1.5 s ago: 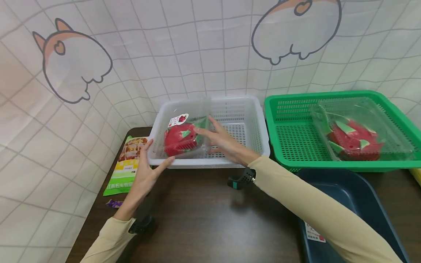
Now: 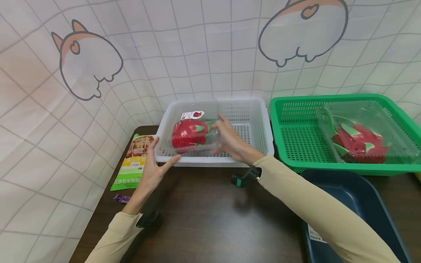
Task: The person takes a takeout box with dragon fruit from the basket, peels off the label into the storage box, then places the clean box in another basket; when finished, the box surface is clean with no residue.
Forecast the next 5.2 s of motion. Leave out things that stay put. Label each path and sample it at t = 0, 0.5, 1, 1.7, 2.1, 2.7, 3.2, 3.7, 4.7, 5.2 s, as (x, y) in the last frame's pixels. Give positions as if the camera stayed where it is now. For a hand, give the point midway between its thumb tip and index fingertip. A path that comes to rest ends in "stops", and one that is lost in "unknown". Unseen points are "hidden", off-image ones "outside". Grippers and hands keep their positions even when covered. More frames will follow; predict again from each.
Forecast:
clear plastic box with dragon fruit: (193, 129) (198, 130) (220, 178) (250, 206) (248, 208) (246, 220) (233, 212) (234, 209) (238, 199) (238, 198)
white dragon fruit label sticker: (192, 115) (192, 111) (212, 158) (248, 201) (245, 208) (237, 219) (224, 208) (229, 201) (236, 192) (236, 190)
left hand: (169, 146) (168, 147) (168, 145) (162, 141) (198, 164) (205, 177) (192, 179) (196, 180) (200, 176) (200, 176)
right hand: (216, 120) (226, 115) (256, 145) (282, 170) (277, 176) (272, 179) (279, 183) (270, 187) (274, 178) (271, 175)

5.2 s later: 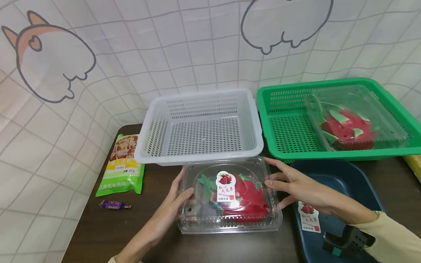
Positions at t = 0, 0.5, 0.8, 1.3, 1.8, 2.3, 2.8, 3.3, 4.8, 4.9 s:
left hand: (189, 175) (183, 176) (184, 179) (211, 187) stops
right hand: (262, 168) (262, 169) (263, 169) (262, 169) (263, 170) (230, 179) (218, 174) (216, 175) (218, 186) (220, 190)

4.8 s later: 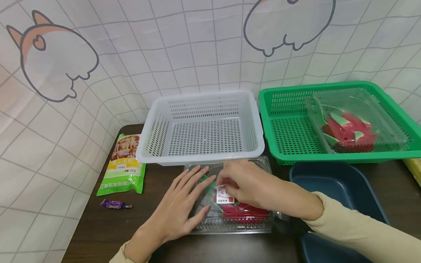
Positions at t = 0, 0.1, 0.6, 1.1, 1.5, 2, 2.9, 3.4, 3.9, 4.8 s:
white dragon fruit label sticker: (225, 193) (225, 196) (230, 198) (224, 192) (225, 192) (223, 199) (336, 214) stops
right hand: (219, 186) (221, 191) (236, 195) (224, 188) (216, 180) (220, 196) (329, 202) (330, 203) (328, 202) (317, 192)

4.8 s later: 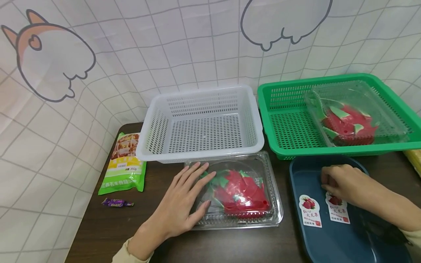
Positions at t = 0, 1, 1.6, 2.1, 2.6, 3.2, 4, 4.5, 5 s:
clear plastic box with dragon fruit: (230, 191) (230, 191) (231, 191) (230, 191) (229, 196) (229, 199) (241, 201) (249, 203) (258, 199)
left hand: (212, 184) (211, 184) (190, 176) (190, 171) (190, 173) (183, 172) (187, 169) (204, 166) (222, 151)
right hand: (317, 186) (262, 170) (264, 171) (264, 173) (265, 179) (270, 180) (266, 166) (257, 177) (270, 167)

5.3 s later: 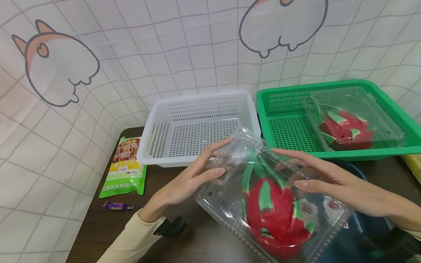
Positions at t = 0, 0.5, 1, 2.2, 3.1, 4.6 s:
clear plastic box with dragon fruit: (271, 199) (326, 130) hidden (306, 114) (301, 120) (298, 119)
left hand: (225, 151) (232, 157) (270, 156) (274, 139) stops
right hand: (284, 162) (352, 111) unknown

